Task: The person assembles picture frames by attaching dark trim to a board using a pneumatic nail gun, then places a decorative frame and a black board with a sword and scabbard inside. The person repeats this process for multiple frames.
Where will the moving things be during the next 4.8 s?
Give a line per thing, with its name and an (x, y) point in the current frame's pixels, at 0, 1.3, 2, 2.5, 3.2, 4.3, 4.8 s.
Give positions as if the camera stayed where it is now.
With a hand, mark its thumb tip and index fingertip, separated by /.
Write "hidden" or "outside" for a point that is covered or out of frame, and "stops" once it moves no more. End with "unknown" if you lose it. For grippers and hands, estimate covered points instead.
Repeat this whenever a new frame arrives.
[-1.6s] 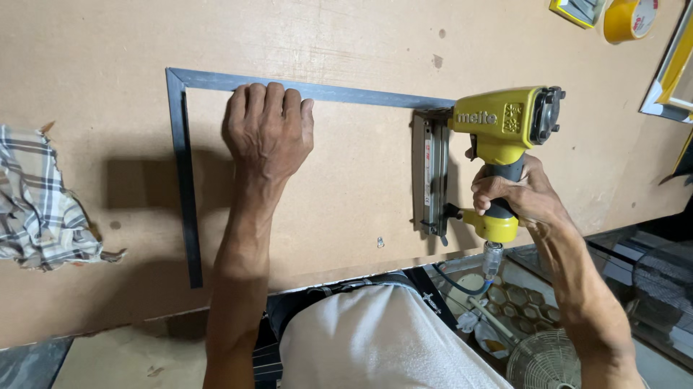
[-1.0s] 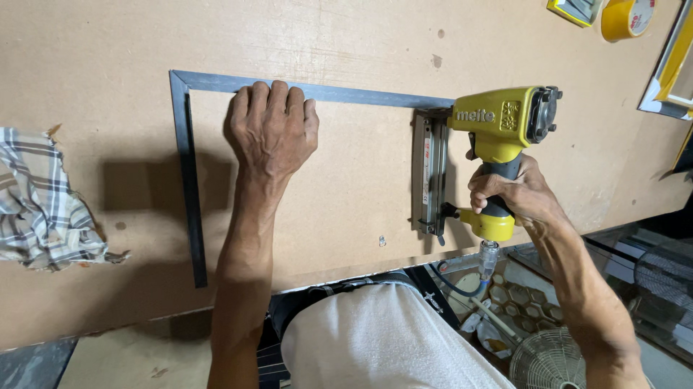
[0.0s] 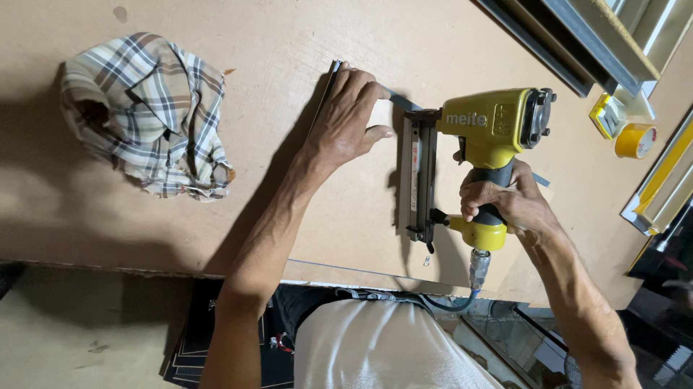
yellow pneumatic nail gun: (483, 157) (438, 159) (436, 183) (402, 218) (418, 255) (423, 280) (440, 302)
left hand: (392, 137)/(387, 94) (343, 170)/(332, 144) (334, 187)/(322, 161) (306, 217)/(302, 211) (311, 206)/(302, 187) (322, 232)/(321, 221) (378, 256)/(387, 251)
right hand: (465, 195)/(460, 161) (431, 204)/(421, 175) (433, 235)/(418, 196) (397, 263)/(383, 226) (418, 302)/(402, 256) (413, 318)/(415, 302) (437, 332)/(437, 322)

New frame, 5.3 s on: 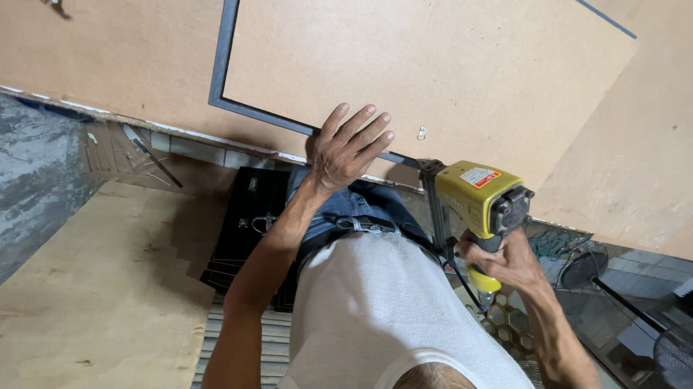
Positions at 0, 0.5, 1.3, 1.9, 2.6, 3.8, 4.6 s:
yellow pneumatic nail gun: (476, 216) (527, 242) (535, 243) (601, 165) (597, 151) stops
white and gold frame with sword and backing board: (417, 65) (417, 65) (417, 65) (417, 65) (425, 40) (620, 284) (653, 209)
left hand: (383, 146)/(391, 137) (442, 181)/(458, 169) (455, 174)/(471, 165) (400, 106)/(394, 73) outside (678, 167)/(658, 174) (544, 191)/(540, 176)
right hand: (466, 251)/(466, 240) (507, 267)/(508, 259) (514, 267)/(515, 251) (599, 177)/(621, 168) (605, 153)/(594, 137) (534, 340)/(536, 332) (592, 282)/(599, 272)

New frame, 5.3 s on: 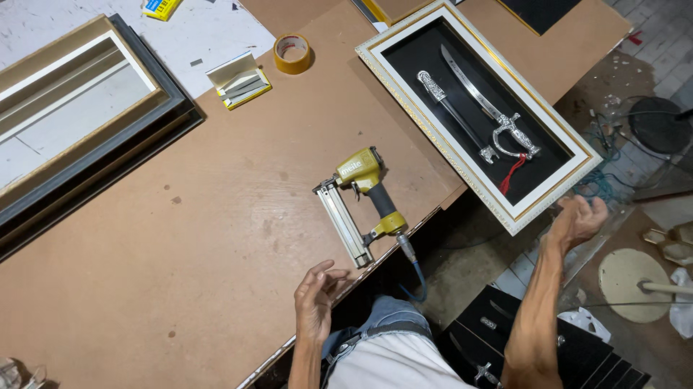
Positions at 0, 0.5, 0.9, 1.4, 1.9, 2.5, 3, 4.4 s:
plaid cloth: (11, 376) (11, 376) (11, 376) outside outside outside outside outside
white and gold glazed frame with dark back: (65, 119) (65, 119) (65, 119) (65, 119) (124, 128) (106, 127) (83, 98) (209, 271)
left hand: (323, 273)/(332, 263) (162, 340)/(172, 330) (68, 329)/(58, 324) outside outside outside outside (49, 364)/(50, 364)
right hand: (565, 193)/(598, 189) (429, 178)/(441, 162) (291, 131)/(293, 121) (163, 50)/(166, 49) (149, 38)/(166, 45) (117, 22)/(154, 41) (153, 30)/(159, 16) (284, 192)/(290, 189)

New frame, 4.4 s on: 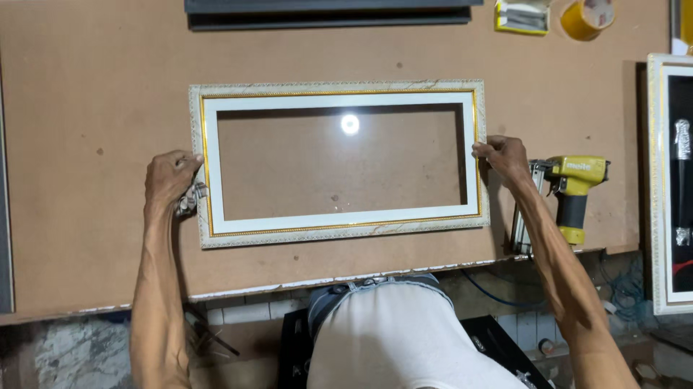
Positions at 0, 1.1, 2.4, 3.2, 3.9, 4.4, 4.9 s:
plaid cloth: (191, 197) hidden (1, 83) hidden hidden hidden hidden
white and gold glazed frame with dark back: (341, 162) (345, 180) (341, 220) stops
black board with sword and scabbard: hidden hidden hidden outside outside (482, 384) outside
left hand: (204, 154)/(198, 153) (203, 198)/(191, 176) (28, 106)/(29, 59) (414, 341)/(423, 338) (376, 336)/(384, 337) (402, 332)/(411, 327) (555, 374)/(572, 371)
right hand: (474, 144)/(475, 144) (506, 162)/(498, 156) (527, 235)/(522, 223) outside outside outside outside

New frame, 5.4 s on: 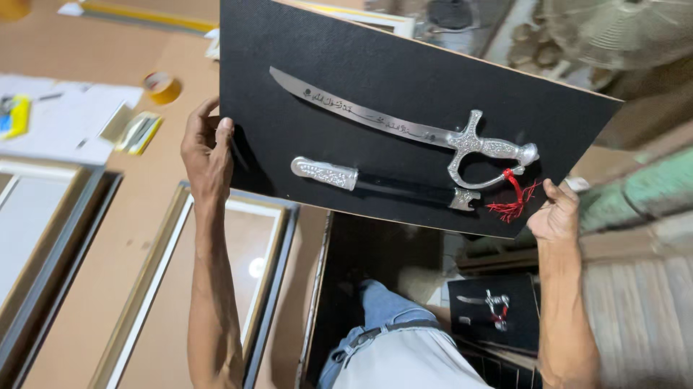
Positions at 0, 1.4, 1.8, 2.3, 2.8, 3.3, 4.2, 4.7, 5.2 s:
black board with sword and scabbard: (395, 121) (149, 241) (99, 265) (107, 344) (174, 347) (176, 349) (181, 342) (176, 339) (177, 346)
left hand: (231, 124)/(219, 102) (110, 273)/(7, 268) outside outside outside outside outside outside outside
right hand: (545, 182)/(540, 164) (270, 157)/(260, 146) (227, 144)/(212, 132) (187, 140)/(168, 143) (202, 201)/(181, 187) (212, 219)/(196, 201) (276, 227)/(253, 206) (284, 227)/(255, 207) (283, 227)/(255, 205)

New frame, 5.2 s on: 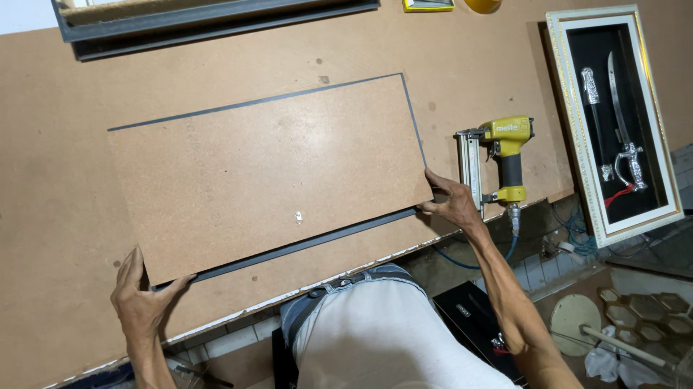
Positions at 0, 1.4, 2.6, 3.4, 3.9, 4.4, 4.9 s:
black board with sword and scabbard: (274, 175) (285, 172) (294, 176) (289, 181) (290, 181) (288, 183) (282, 182)
left hand: (190, 277)/(138, 248) (223, 122)/(192, 94) (175, 143)/(156, 128) (179, 146)/(163, 132) (178, 146)/(163, 133) (178, 156)/(135, 126) (221, 279)/(151, 253)
right hand: (420, 208)/(428, 169) (500, 86)/(518, 47) (422, 112)/(431, 76) (405, 112)/(406, 78) (404, 117)/(405, 79) (400, 118)/(402, 75) (398, 124)/(402, 81)

